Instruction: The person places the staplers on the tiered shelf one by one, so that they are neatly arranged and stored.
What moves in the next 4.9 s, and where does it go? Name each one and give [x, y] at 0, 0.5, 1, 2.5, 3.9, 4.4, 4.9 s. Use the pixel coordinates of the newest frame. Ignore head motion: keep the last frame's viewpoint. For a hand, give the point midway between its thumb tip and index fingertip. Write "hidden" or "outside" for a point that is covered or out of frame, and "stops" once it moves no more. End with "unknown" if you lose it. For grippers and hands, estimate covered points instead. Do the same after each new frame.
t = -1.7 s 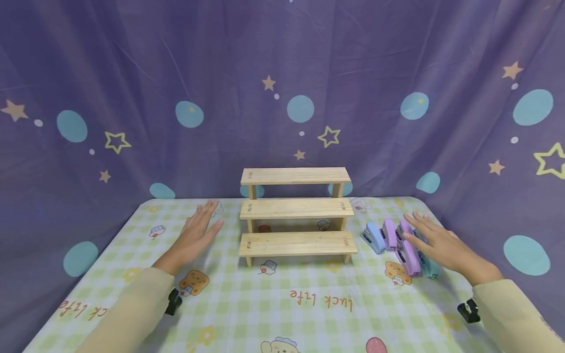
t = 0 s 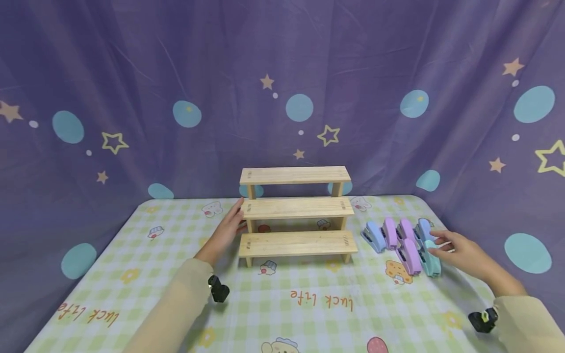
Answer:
teal stapler: [430, 260] [429, 259] [430, 258] [355, 198] [282, 166] stops
right hand: [421, 242] [425, 258] [425, 259] [352, 201] [277, 169] stops

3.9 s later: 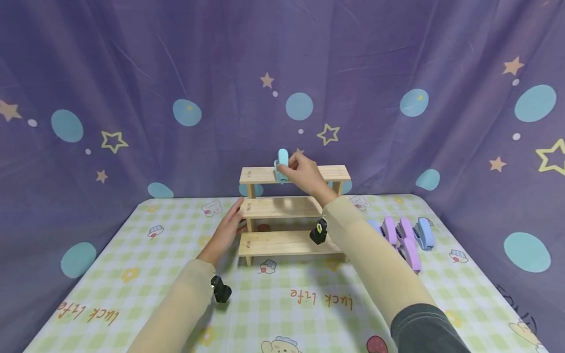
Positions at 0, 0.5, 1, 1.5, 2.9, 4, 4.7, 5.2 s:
right hand: [277, 168] [277, 165] [274, 166] [274, 166] [297, 172] [364, 207] [401, 232] [406, 247]

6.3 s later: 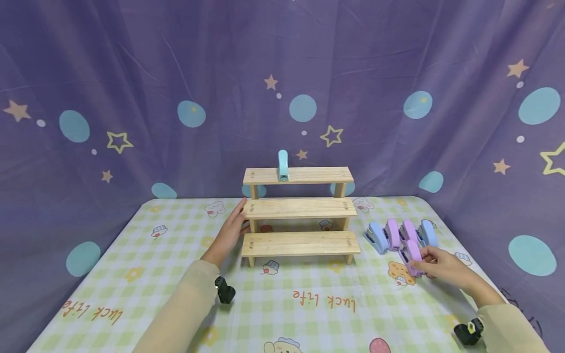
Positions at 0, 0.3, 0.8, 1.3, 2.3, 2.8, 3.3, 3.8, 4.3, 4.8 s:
purple stapler: [412, 258] [412, 258] [419, 248] [413, 233] [361, 191] [334, 180] [318, 169] [315, 166] stops
right hand: [407, 262] [409, 262] [412, 252] [408, 238] [357, 197] [329, 185] [312, 175] [309, 172] [306, 170] [305, 170]

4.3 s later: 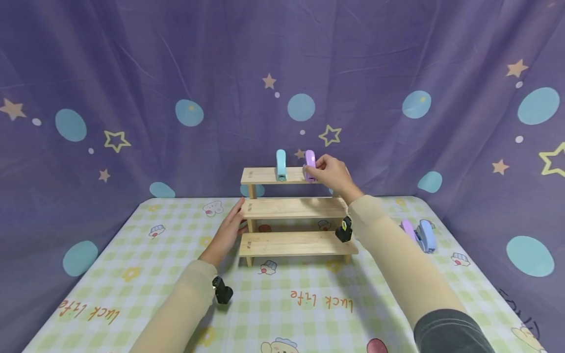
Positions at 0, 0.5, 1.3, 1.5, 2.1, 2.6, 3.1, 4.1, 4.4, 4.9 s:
right hand: [304, 170] [303, 169] [303, 169] [303, 168] [304, 169] [307, 168] [324, 176] [363, 210] [368, 220] [372, 229]

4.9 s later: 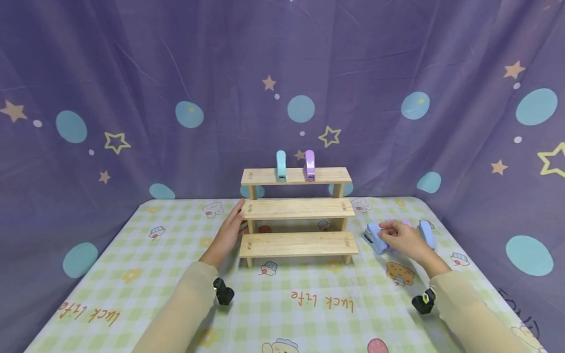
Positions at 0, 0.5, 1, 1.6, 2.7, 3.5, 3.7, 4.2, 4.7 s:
blue stapler: [375, 238] [374, 239] [374, 240] [375, 241] [376, 217] [343, 209] [332, 208] [307, 207] [289, 204]
right hand: [372, 230] [370, 236] [369, 241] [369, 244] [372, 220] [340, 211] [329, 211] [304, 210] [285, 208]

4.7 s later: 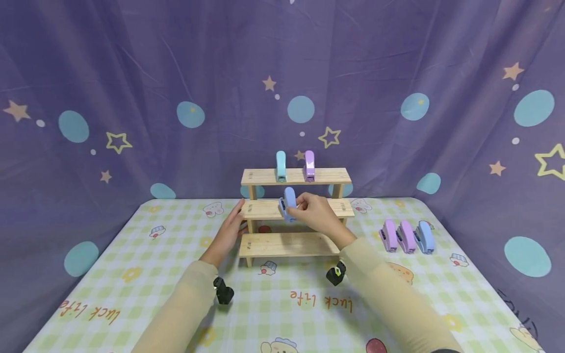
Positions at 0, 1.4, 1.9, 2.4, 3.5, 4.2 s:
right hand: [285, 208] [275, 206] [275, 205] [274, 204] [297, 206] [334, 209]

